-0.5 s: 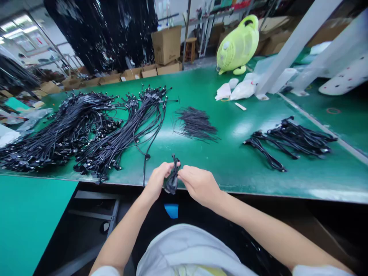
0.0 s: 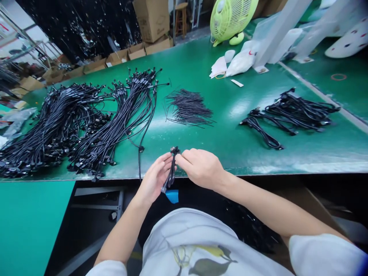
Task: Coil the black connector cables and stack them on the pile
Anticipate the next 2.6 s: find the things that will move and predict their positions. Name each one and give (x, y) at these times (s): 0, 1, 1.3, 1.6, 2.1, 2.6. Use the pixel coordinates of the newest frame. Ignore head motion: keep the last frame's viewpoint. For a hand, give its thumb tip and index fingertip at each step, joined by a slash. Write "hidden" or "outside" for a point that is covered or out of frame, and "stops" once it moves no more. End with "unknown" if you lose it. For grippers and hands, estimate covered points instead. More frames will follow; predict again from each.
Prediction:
coiled black connector cable: (171, 169) (242, 138) (288, 119) (283, 120) (275, 123) hidden
long black connector cable: (141, 149) (141, 149) (141, 149) (141, 149) (136, 156) (137, 157)
left hand: (167, 160)/(172, 156) (170, 165)/(174, 164) (157, 165)/(161, 164) (133, 150)/(131, 142) (138, 153)/(136, 143) (121, 165)/(119, 154)
right hand: (180, 161)/(178, 162) (231, 143)/(234, 146) (283, 127)/(283, 133) unknown

